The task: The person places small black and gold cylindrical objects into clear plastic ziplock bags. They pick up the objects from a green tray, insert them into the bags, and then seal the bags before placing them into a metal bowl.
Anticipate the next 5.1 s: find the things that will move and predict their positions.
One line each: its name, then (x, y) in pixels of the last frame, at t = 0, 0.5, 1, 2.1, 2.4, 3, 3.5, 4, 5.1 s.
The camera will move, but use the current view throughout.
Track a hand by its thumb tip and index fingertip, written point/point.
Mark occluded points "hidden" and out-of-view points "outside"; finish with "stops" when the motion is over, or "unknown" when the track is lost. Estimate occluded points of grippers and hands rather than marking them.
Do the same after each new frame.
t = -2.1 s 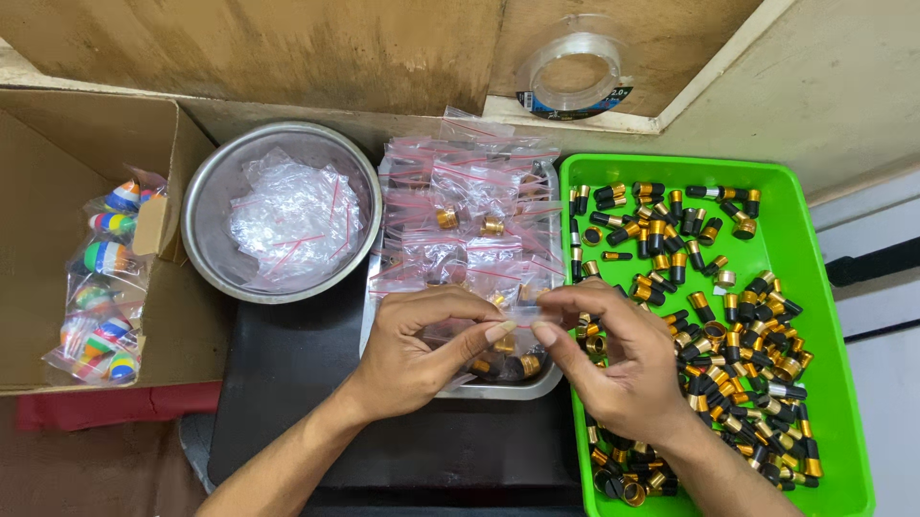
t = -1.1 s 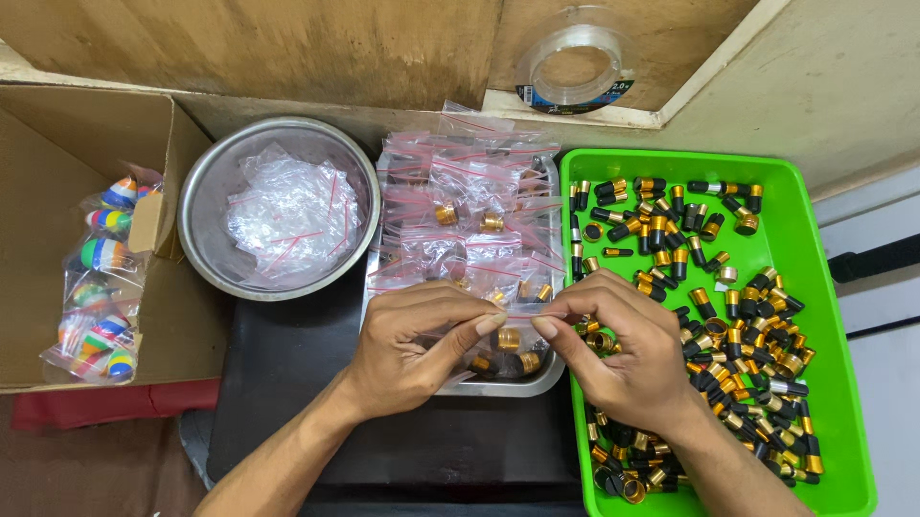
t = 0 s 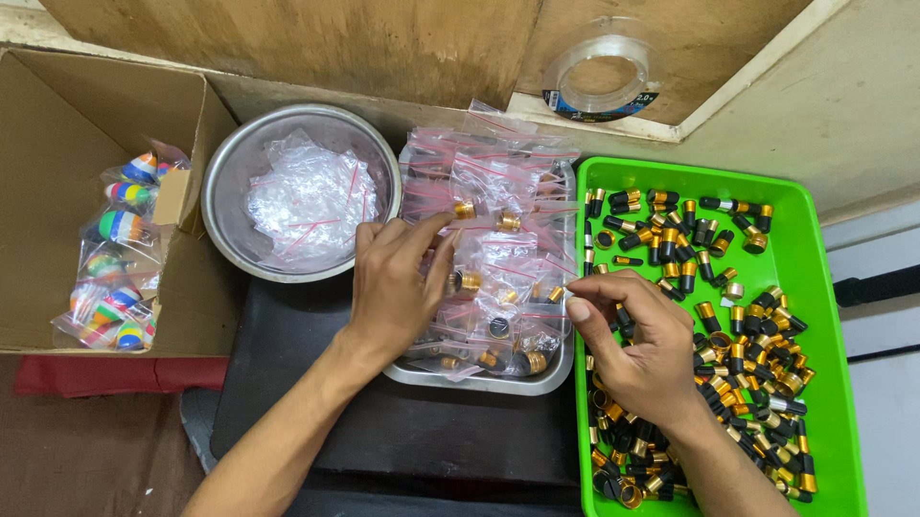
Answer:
clear ziplock bag with red strip: hidden hidden hidden hidden hidden hidden hidden (314, 231) (327, 166)
left hand: (454, 240)/(453, 217) (488, 271)/(491, 238) (496, 291)/(504, 223) (506, 292)/(499, 221) (502, 291)/(493, 217) (497, 290)/(482, 214) (317, 204)/(323, 184) (320, 254)/(304, 212) (316, 157)/(317, 144)
right hand: (575, 301)/(575, 291) (568, 303)/(566, 292) (488, 341)/(505, 256) (506, 327)/(521, 239) (495, 306)/(508, 223) (550, 307)/(560, 212) (610, 269)/(609, 253) (606, 270)/(607, 257) (606, 268)/(599, 257)

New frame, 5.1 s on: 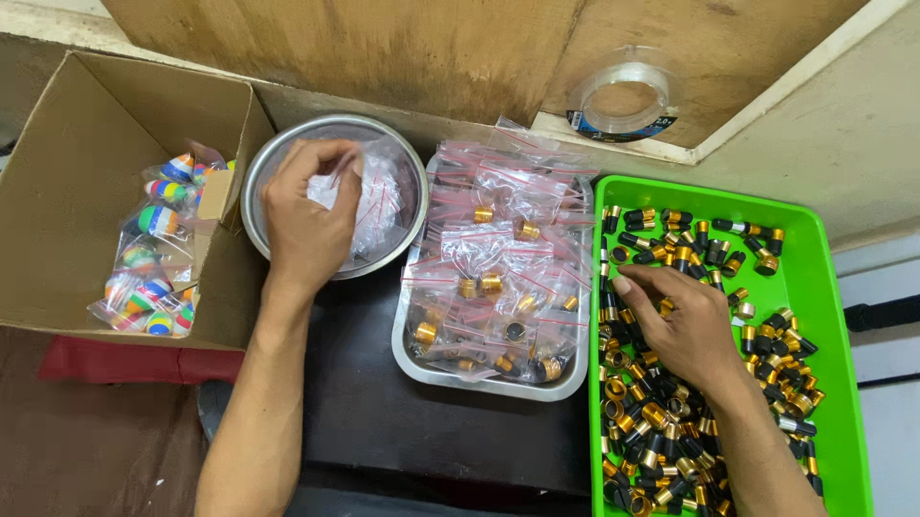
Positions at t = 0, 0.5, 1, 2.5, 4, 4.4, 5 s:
clear ziplock bag with red strip: (367, 169) (528, 273) (553, 290) (573, 280) (580, 302) stops
left hand: (357, 161)/(359, 149) (508, 266)/(520, 197) (556, 317)/(567, 244) (534, 272)/(545, 263) (559, 294)/(566, 296) (562, 294)/(572, 292) (578, 314)/(585, 280)
right hand: (623, 279)/(617, 269) (616, 280)/(611, 253) (591, 284)/(586, 270) (612, 292)/(615, 247) (628, 305)/(619, 274) (583, 314)/(589, 297) (577, 338)/(572, 308)

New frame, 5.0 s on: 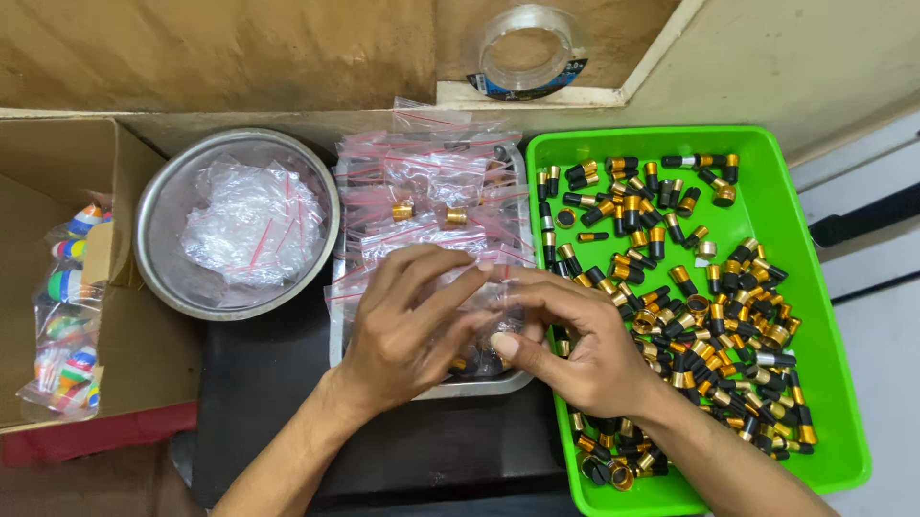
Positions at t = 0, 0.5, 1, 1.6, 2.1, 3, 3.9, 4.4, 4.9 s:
clear ziplock bag with red strip: (492, 304) (491, 309) (480, 307) (457, 287) (455, 280) (457, 279) (461, 300) (469, 304) (475, 321)
black and gold cylindrical cap: hidden hidden hidden hidden hidden hidden (504, 284) (462, 304) (468, 326)
left hand: (490, 314)/(491, 275) (503, 314)/(490, 277) (486, 311)/(485, 279) (488, 306)/(458, 256) (481, 303)/(453, 252) (478, 300)/(455, 253) (486, 325)/(461, 262) (486, 319)/(468, 266) (497, 362)/(469, 267)
right hand: (499, 337)/(490, 306) (485, 372)/(484, 288) (502, 361)/(490, 302) (580, 288)/(547, 254) (670, 197)/(661, 186) (596, 283)/(590, 252) (522, 300)/(521, 267) (492, 333)/(482, 290) (501, 331)/(483, 317)

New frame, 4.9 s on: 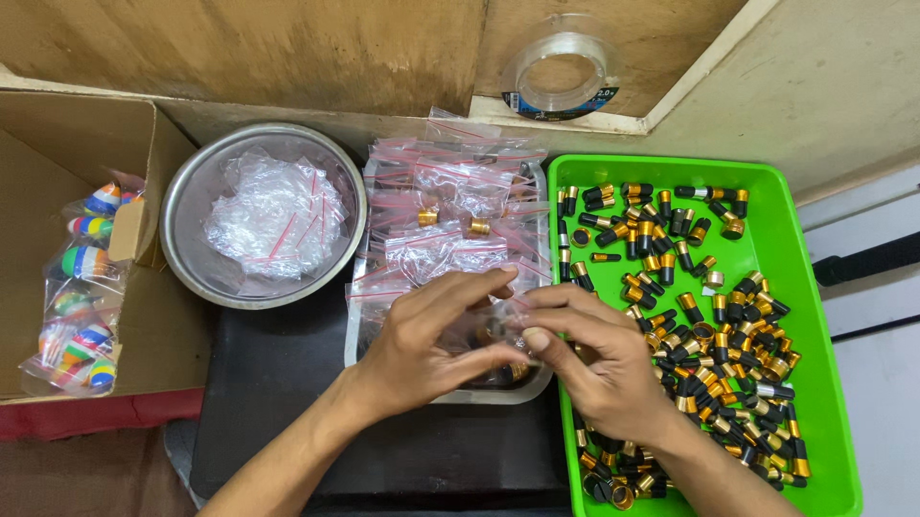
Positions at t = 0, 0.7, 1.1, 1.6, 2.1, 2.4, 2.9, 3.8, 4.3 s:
clear ziplock bag with red strip: (503, 325) (511, 329) (516, 336) (517, 344) (524, 352) (517, 340) (526, 309) (496, 272) (496, 272)
black and gold cylindrical cap: (496, 329) (499, 337) (509, 343) (509, 343) (510, 344) (510, 344) (526, 319) (498, 276) (498, 276)
left hand: (524, 366)/(508, 271) (499, 317)/(508, 310) (503, 323)/(506, 316) (512, 336)/(515, 329) (521, 349)/(527, 346) (501, 328)/(504, 325) (455, 289)/(474, 286) (452, 294)/(456, 285) (445, 287)/(462, 249)
right hand: (530, 336)/(511, 321) (540, 331)/(538, 307) (543, 332)/(548, 303) (534, 341)/(533, 332) (533, 351)/(532, 341) (546, 337)/(548, 332) (579, 315)/(576, 309) (503, 228)/(515, 190) (441, 344)/(459, 262)

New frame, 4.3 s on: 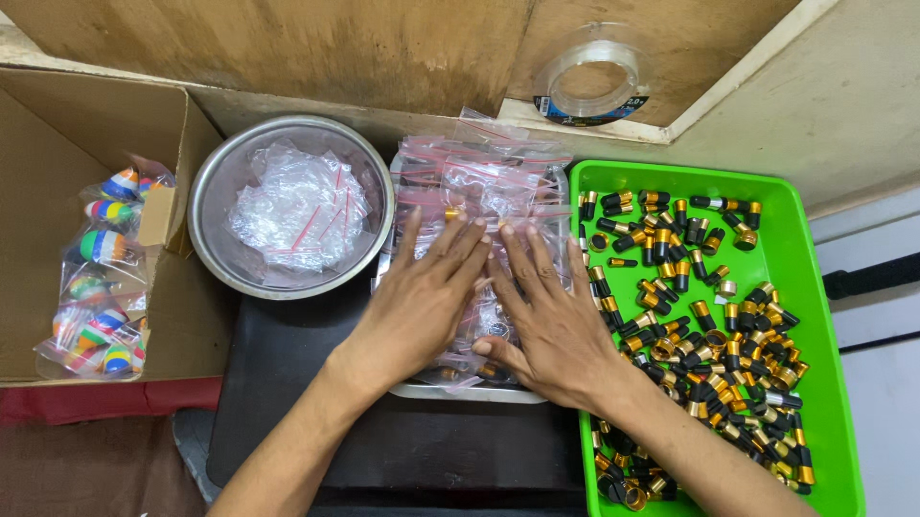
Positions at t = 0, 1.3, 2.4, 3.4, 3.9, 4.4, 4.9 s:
clear ziplock bag with red strip: hidden (308, 225) (361, 195) (522, 332) (549, 334) (553, 341) (560, 319)
left hand: (474, 285)/(491, 248) (308, 229)/(298, 216) (376, 204)/(363, 188) (539, 326)/(536, 328) (546, 329)/(542, 341) (551, 333)/(548, 343) (537, 318)/(541, 310)
right hand: (469, 340)/(487, 261) (613, 279)/(591, 243) (609, 293)/(585, 259) (567, 335)/(557, 321) (573, 321)/(568, 339) (583, 325)/(572, 343) (584, 338)/(587, 313)

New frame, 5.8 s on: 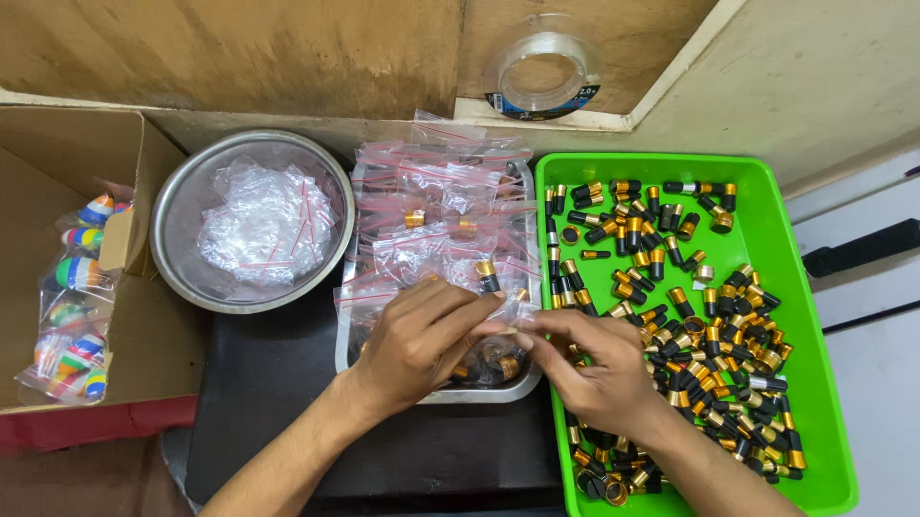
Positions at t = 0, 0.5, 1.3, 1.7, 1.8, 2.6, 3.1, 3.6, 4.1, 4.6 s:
clear ziplock bag with red strip: (510, 319) (512, 330) (487, 325) (469, 308) (465, 305) (428, 275) (423, 270) (429, 274) (442, 282) (437, 289)
left hand: (503, 328)/(498, 302) (525, 379)/(517, 299) (512, 335)/(503, 295) (502, 334)/(475, 269) (499, 332)/(472, 268) (466, 287)/(443, 231) (459, 280)/(439, 224) (466, 294)/(444, 229) (470, 301)/(456, 240) (465, 316)/(459, 249)
right hand: (526, 342)/(518, 322) (536, 353)/(515, 337) (538, 405)/(523, 341) outside outside (847, 422)/(847, 392) (689, 413)/(674, 384) (618, 418)/(616, 380) (604, 388)/(602, 359) (591, 364)/(584, 342)

